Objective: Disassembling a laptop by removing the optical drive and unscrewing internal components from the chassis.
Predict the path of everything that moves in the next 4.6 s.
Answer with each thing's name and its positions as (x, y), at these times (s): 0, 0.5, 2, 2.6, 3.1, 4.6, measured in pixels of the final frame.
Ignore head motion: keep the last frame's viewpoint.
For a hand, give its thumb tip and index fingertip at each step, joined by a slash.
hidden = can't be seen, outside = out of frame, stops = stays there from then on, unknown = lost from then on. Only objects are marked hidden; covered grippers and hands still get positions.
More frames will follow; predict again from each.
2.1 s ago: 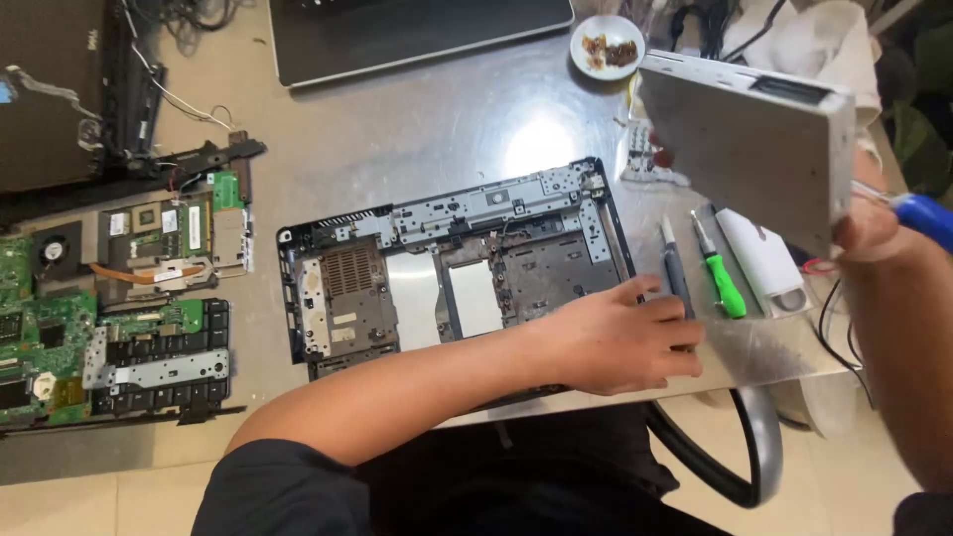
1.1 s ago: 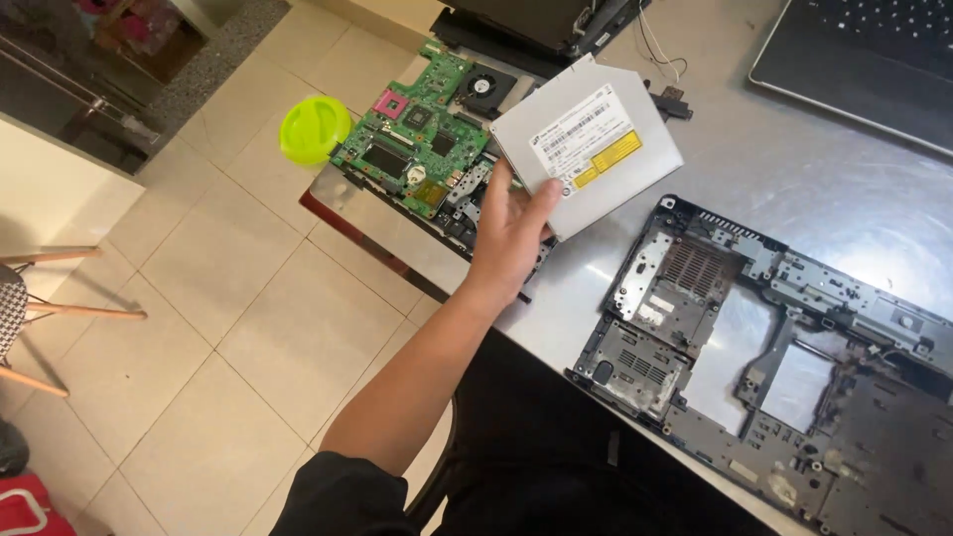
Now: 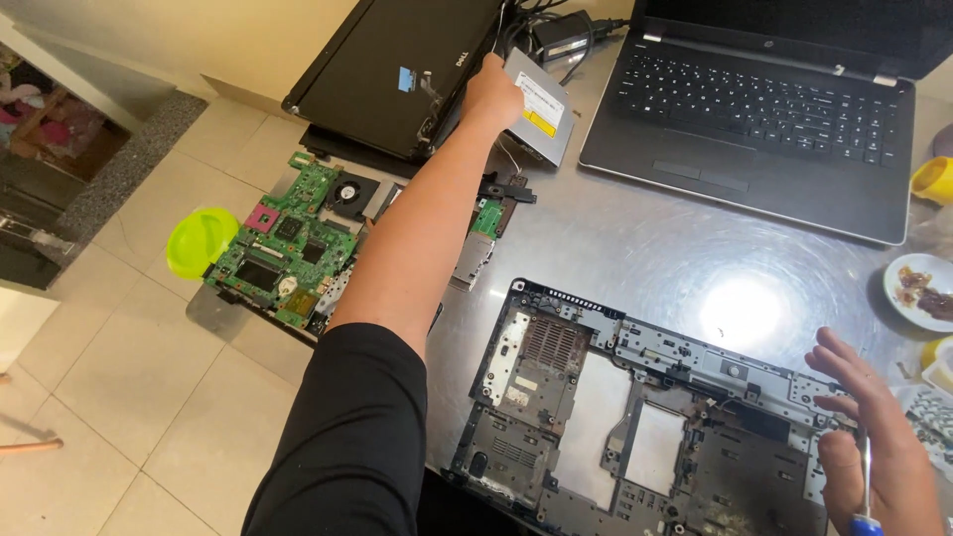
silver optical drive with yellow label: (538, 107) (550, 123) (550, 113) (547, 127) (543, 132) hidden
blue and white screwdriver: (864, 514) (866, 517) (837, 525) (832, 528) outside hidden
left hand: (505, 90)/(507, 76) (527, 116)/(515, 81) (523, 96)/(533, 91) (530, 144)/(518, 97) (527, 171)/(530, 133) (683, 390)/(715, 350)
right hand: (819, 420)/(812, 351) (821, 423)/(814, 349) (787, 431)/(788, 353) (779, 433)/(784, 352) (771, 442)/(777, 358) unknown

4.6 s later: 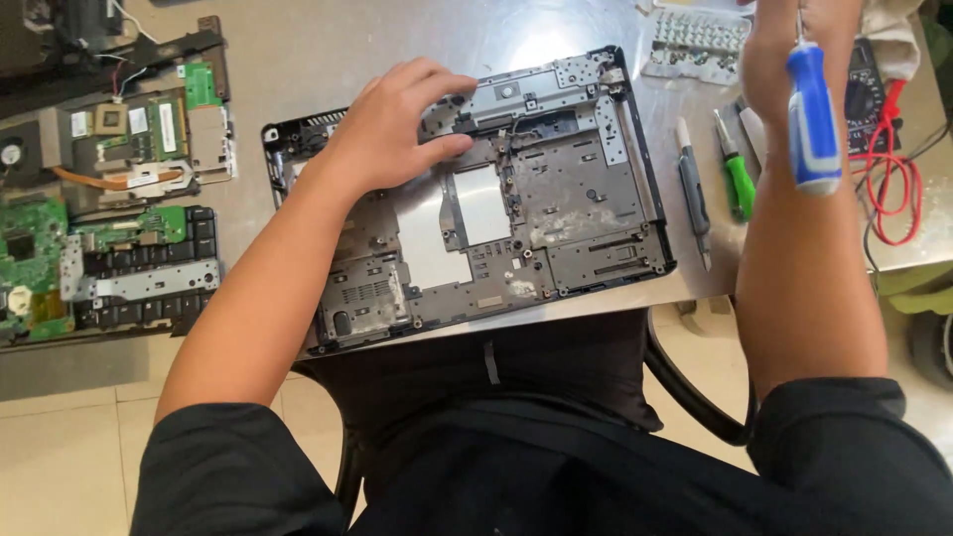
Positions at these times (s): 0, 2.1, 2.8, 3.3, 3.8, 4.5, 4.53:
blue and white screwdriver: hidden hidden (635, 58) (631, 67) (669, 36) (664, 127) (667, 125)
left hand: (470, 141)/(475, 85) (467, 142)/(468, 109) (510, 133)/(511, 116) (508, 107)/(497, 114) (510, 100)/(504, 103) (517, 95)/(515, 95) (517, 93)/(515, 95)

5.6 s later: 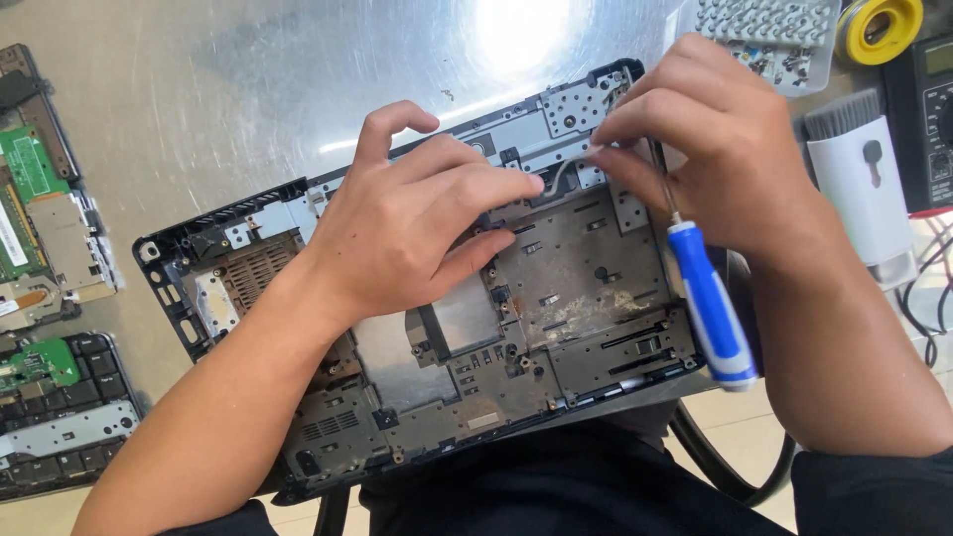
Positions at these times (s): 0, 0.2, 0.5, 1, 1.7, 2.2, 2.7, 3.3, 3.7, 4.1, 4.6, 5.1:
blue and white screwdriver: (691, 256) (726, 222) (749, 211) (779, 197) (773, 6) outside outside outside outside outside outside outside
left hand: (513, 215)/(527, 191) (502, 209)/(525, 149) (494, 213)/(517, 164) (496, 211)/(519, 161) (492, 212)/(517, 163) (492, 217)/(517, 167) (480, 206)/(530, 145) outside (871, 12)/outside outside outside outside
right hand: (583, 140)/(604, 133) (615, 88)/(645, 98) (635, 79)/(668, 86) (663, 59)/(683, 56) (671, 25)/(727, 20) (644, 38)/(677, 35) (639, 53)/(669, 41) (638, 58)/(676, 50) (642, 71)/(661, 51) (661, 75)/(673, 51) (667, 61)/(658, 51) (670, 41)/(664, 35)

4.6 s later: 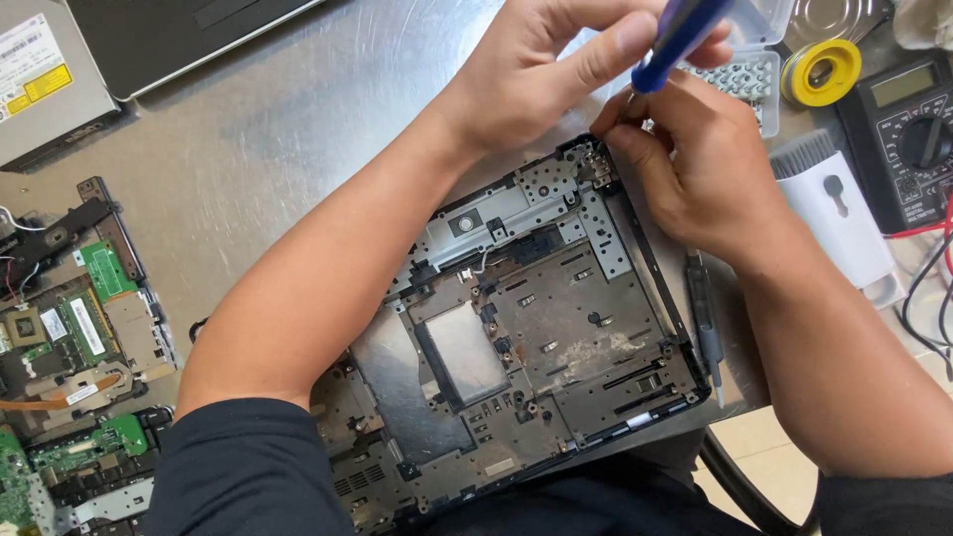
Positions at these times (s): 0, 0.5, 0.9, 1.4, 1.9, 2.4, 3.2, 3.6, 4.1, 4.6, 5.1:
blue and white screwdriver: (663, 57) (666, 58) (657, 61) (662, 53) (662, 51) (762, 18) (764, 23) (799, 8) (685, 41) (662, 71) (669, 85)
left hand: (647, 40)/(711, 27) (641, 54)/(680, 47) (622, 60)/(663, 38) (634, 89)/(664, 66) (633, 102)/(643, 58) (624, 43)/(643, 41) (658, 78)/(646, 77) (669, 109)/(681, 92) (627, 39)/(664, 32) (640, 89)/(685, 78) (645, 116)/(716, 87)
right hand: (621, 130)/(611, 123) (621, 114)/(614, 111) (608, 122)/(631, 116) (613, 115)/(607, 61) (606, 119)/(616, 104) (702, 29)/(713, 39) outside outside (610, 131)/(636, 122) (600, 146)/(622, 114) (616, 159)/(619, 128)

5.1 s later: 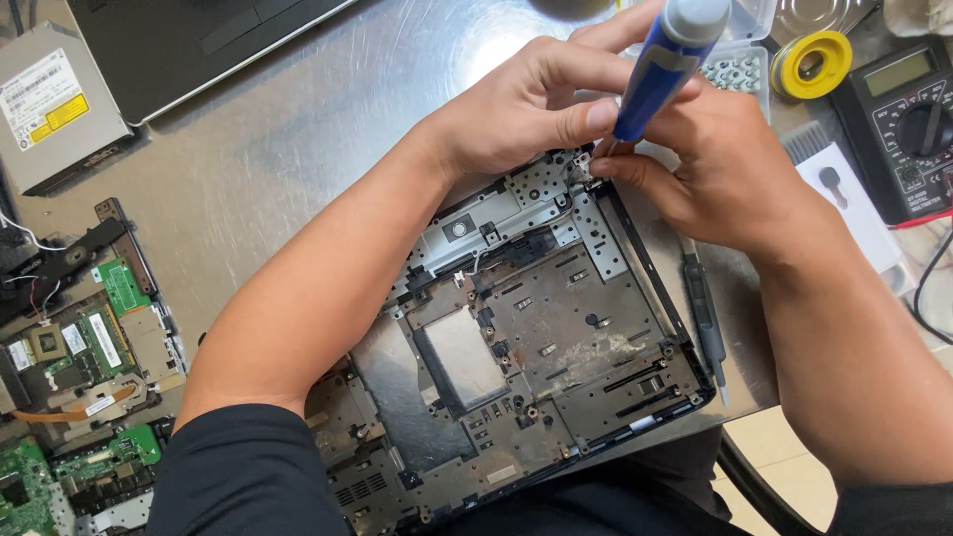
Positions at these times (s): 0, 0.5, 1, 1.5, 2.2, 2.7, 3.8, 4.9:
blue and white screwdriver: (648, 89) (649, 85) (635, 82) (650, 82) (634, 89) (640, 84) (621, 79) (722, 47)
left hand: (618, 121)/(690, 90) (606, 110)/(664, 72) (608, 149)/(659, 100) (621, 139)/(664, 124) (603, 112)/(676, 84) (608, 112)/(672, 88) (603, 119)/(648, 93) (643, 118)/(661, 102)
right hand: (605, 164)/(606, 134) (603, 168)/(594, 152) (586, 166)/(586, 136) (607, 157)/(600, 147) (601, 156)/(594, 135) (601, 143)/(596, 142) (597, 148)/(583, 120) (735, 16)/(728, 11)

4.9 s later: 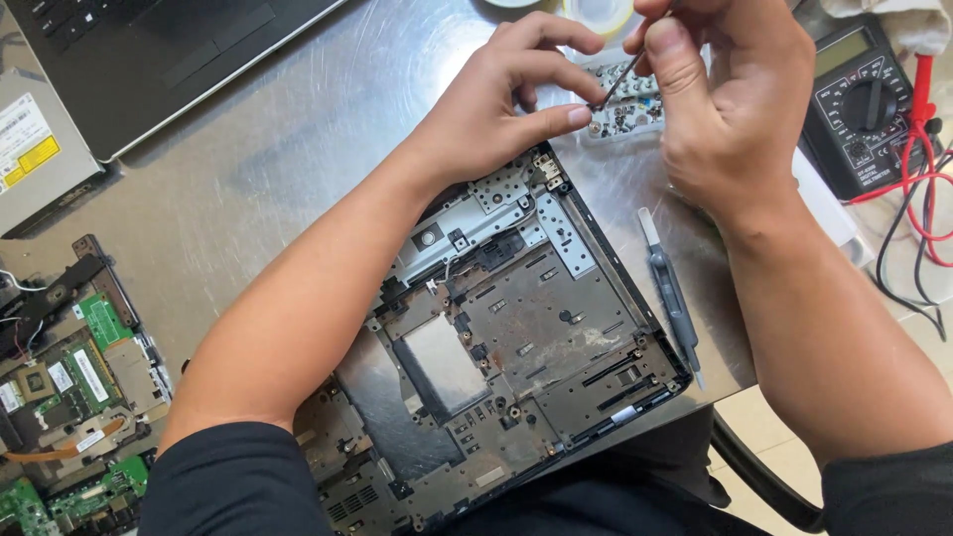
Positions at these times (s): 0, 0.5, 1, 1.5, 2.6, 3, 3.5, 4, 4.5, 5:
blue and white screwdriver: (648, 45) (661, 14) (649, 16) (645, 55) (696, 34) (608, 309) (555, 325) (526, 362) (528, 356) (527, 346)
small metal port with grey cable: (548, 173) (548, 173) (548, 173) (548, 173) (538, 185) (485, 267) (475, 302) (469, 340) (462, 331) (455, 321)
left hand: (590, 117)/(605, 100) (600, 124)/(599, 118) (572, 67)/(595, 20) (511, 93)/(512, 86) (504, 213)/(492, 224) (415, 332)/(416, 341) (398, 356)/(391, 334) (445, 347)/(431, 354) (431, 357)/(428, 363) (431, 331)/(425, 348)
right hand: (655, 15)/(649, 11) (655, 16)/(644, 13) (617, 57)/(623, 41) (620, 70)/(636, 58) (652, 62)/(670, 58) (495, 301)/(476, 230) (473, 319)/(464, 287) (459, 356)/(455, 326) (463, 355)/(448, 311) (458, 344)/(444, 293)

